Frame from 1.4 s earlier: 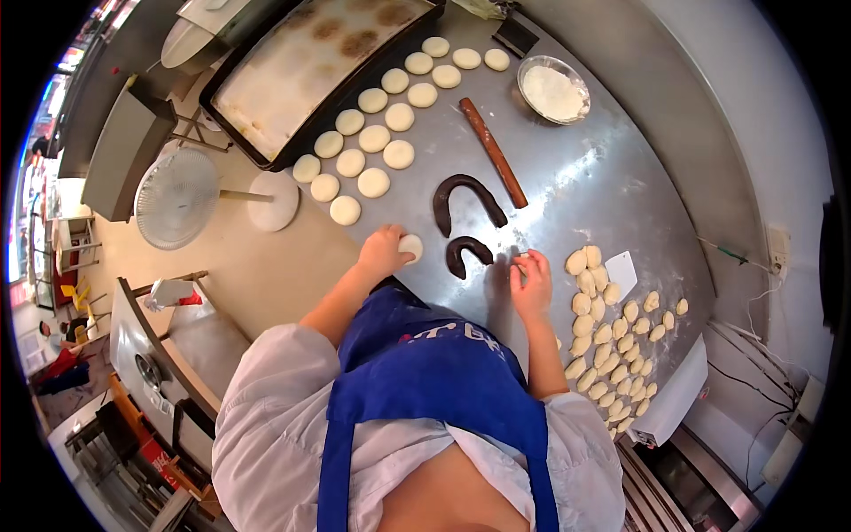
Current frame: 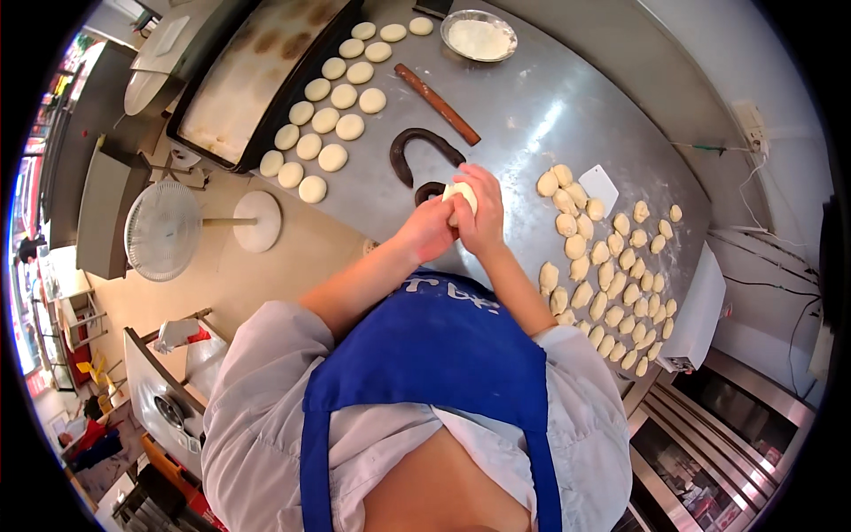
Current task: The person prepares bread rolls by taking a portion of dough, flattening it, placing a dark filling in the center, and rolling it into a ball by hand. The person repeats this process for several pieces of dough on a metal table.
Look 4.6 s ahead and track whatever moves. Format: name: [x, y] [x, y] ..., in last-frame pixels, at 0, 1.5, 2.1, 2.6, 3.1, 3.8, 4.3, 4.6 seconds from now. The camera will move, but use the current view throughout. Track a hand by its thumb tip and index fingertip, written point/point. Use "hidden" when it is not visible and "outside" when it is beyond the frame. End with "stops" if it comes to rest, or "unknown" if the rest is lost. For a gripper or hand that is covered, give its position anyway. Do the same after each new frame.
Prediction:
white dough portion: [460, 199] [419, 207] [418, 207] [417, 206] [416, 206] [440, 226] [451, 219] [432, 207]
small lump of dark filling: hidden hidden hidden [483, 200] [473, 205] [449, 214] [454, 219] hidden
left hand: [461, 198]/[474, 194] [401, 179]/[434, 183] [451, 232]/[449, 195] [456, 230]/[460, 189] [423, 199]/[432, 194] [437, 195]/[461, 198] [449, 209]/[466, 202] [448, 211]/[456, 188]
right hand: [462, 197]/[462, 182] [432, 192]/[424, 184] [454, 204]/[462, 197] [475, 189]/[482, 199] [482, 171]/[487, 192] [449, 216]/[454, 190] [453, 216]/[454, 195] [444, 203]/[430, 194]

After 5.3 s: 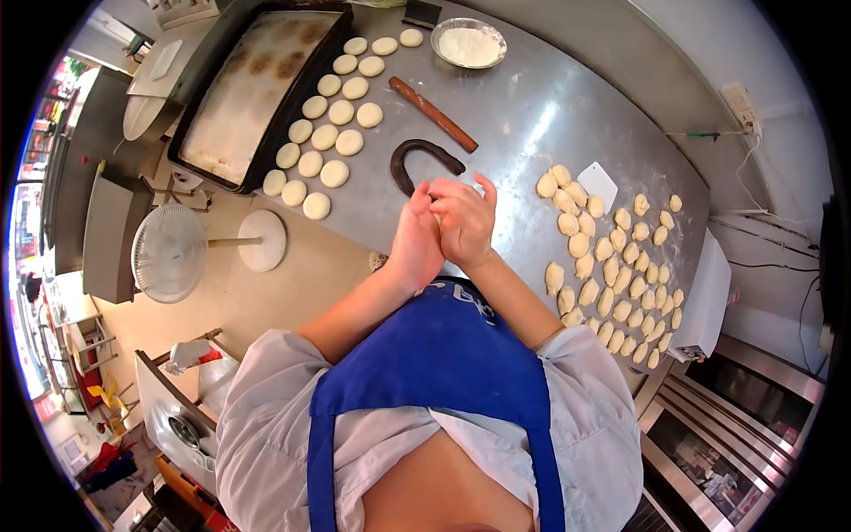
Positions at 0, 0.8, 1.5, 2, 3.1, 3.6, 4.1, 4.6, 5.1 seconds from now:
white dough portion: [439, 210] [443, 203] [403, 206] hidden [367, 217] [384, 102] [385, 91] stops
white dough portion: [561, 176] [561, 176] [561, 176] [561, 176] [562, 180] [585, 177] [498, 148] [457, 205] [444, 210]
wooden rolling pin: [433, 113] [433, 113] [433, 113] [429, 110] [480, 140] stops
left hand: [429, 195]/[448, 180] [426, 184]/[454, 190] [383, 190]/[417, 184] [385, 217]/[373, 195] [372, 221]/[364, 204] [387, 107]/[376, 103] [449, 147]/[460, 151] [460, 199]/[477, 193] [446, 207]/[465, 197]
right hand: [442, 203]/[438, 213] [453, 198]/[439, 182] [401, 206]/[402, 195] [432, 147]/[440, 130] [564, 178]/[577, 174] [582, 173]/[593, 173] [493, 170]/[505, 150] [469, 196]/[459, 184] [456, 206]/[449, 194]

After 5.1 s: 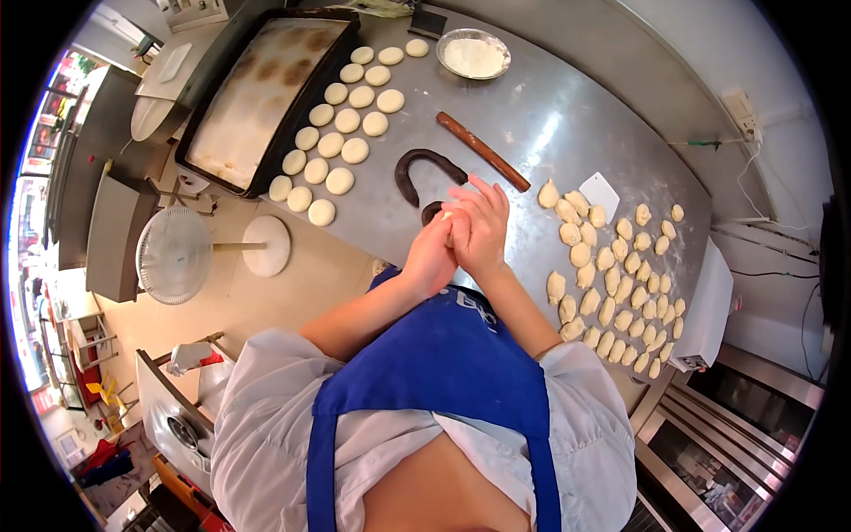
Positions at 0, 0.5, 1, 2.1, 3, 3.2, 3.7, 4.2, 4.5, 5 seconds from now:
white dough portion: [447, 218] [433, 227] [421, 235] hidden [424, 208] [432, 229] [433, 223] [457, 224] [438, 226] [424, 239]
small lump of dark filling: hidden hidden hidden [468, 189] [493, 206] [462, 214] [427, 223] [463, 220] [496, 224] [488, 215]
left hand: [449, 215]/[468, 206] [437, 205]/[454, 193] [398, 206]/[436, 206] [446, 212]/[453, 179] [428, 204]/[439, 200] [430, 213]/[443, 211] [423, 211]/[440, 212] [444, 200]/[463, 208] [429, 209]/[443, 205] [428, 220]/[440, 217]
right hand: [459, 214]/[453, 203] [444, 211]/[438, 195] [419, 220]/[413, 219] [466, 190]/[472, 193] [503, 191]/[484, 199] [470, 201]/[460, 208] [452, 225]/[456, 217] [464, 223]/[466, 219] [500, 198]/[490, 212] [499, 193]/[477, 205]

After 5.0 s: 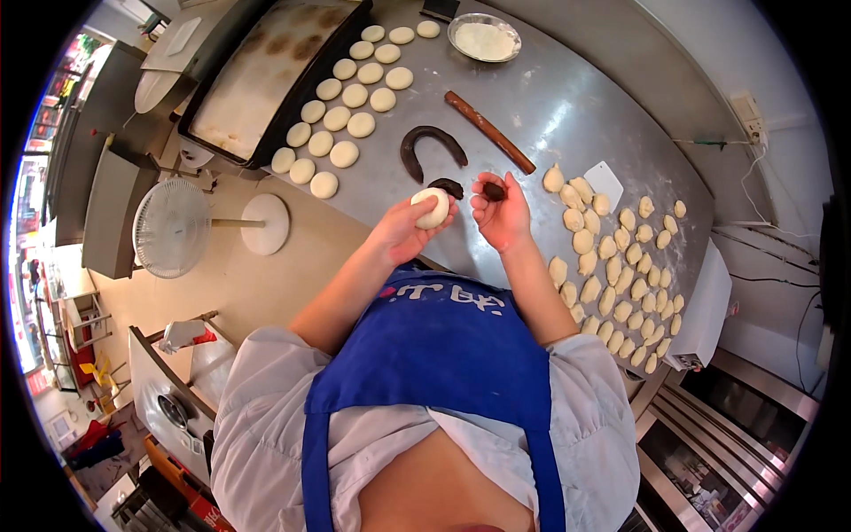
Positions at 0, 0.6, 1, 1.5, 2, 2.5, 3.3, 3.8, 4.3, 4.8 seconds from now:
white dough portion: [429, 207] [445, 205] [435, 203] [399, 195] [434, 209] [451, 200] [435, 202] [440, 206] [436, 209] [383, 202]
small lump of dark filling: [493, 192] [446, 206] [420, 199] [398, 192] [433, 206] [459, 198] [484, 192] [483, 198] [446, 194] hidden
left hand: [433, 193]/[445, 192] [442, 190]/[462, 189] [450, 202]/[460, 189] [394, 188]/[408, 186] [430, 200]/[441, 202] [441, 184]/[460, 188] [434, 190]/[447, 189] [443, 196]/[457, 194] [431, 188]/[451, 186] [391, 198]/[394, 191]
right hand: [505, 171]/[483, 181] [454, 205]/[459, 177] [451, 196]/[440, 184] [461, 208]/[466, 199] [444, 222]/[451, 219] [463, 206]/[465, 199] [490, 192]/[487, 185] [501, 181]/[485, 185] [440, 199]/[437, 178] [389, 209]/[393, 203]

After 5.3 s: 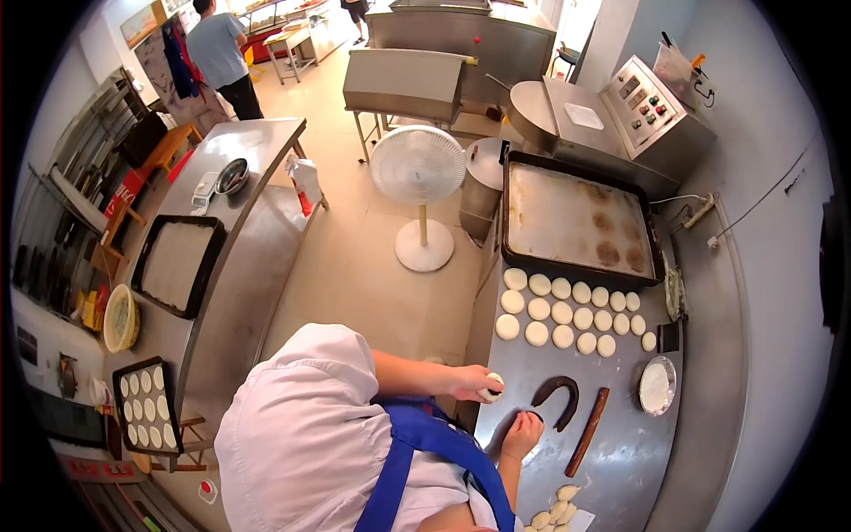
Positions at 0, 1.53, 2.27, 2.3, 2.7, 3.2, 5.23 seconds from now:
white dough portion: [492, 386] [557, 400] [553, 408] [550, 407] [546, 408] [549, 407] [496, 380]
left hand: [504, 387]/[504, 388] [559, 402]/[567, 396] [561, 407]/[569, 412] [560, 410]/[568, 411] [560, 403]/[560, 419] [562, 404]/[565, 415] [493, 385]/[498, 368]
right hand: [523, 414]/[525, 413] [572, 410]/[567, 394] [575, 413]/[568, 401] [571, 414]/[572, 396] [558, 415]/[571, 397] [558, 412]/[557, 398] [567, 498]/[573, 504]

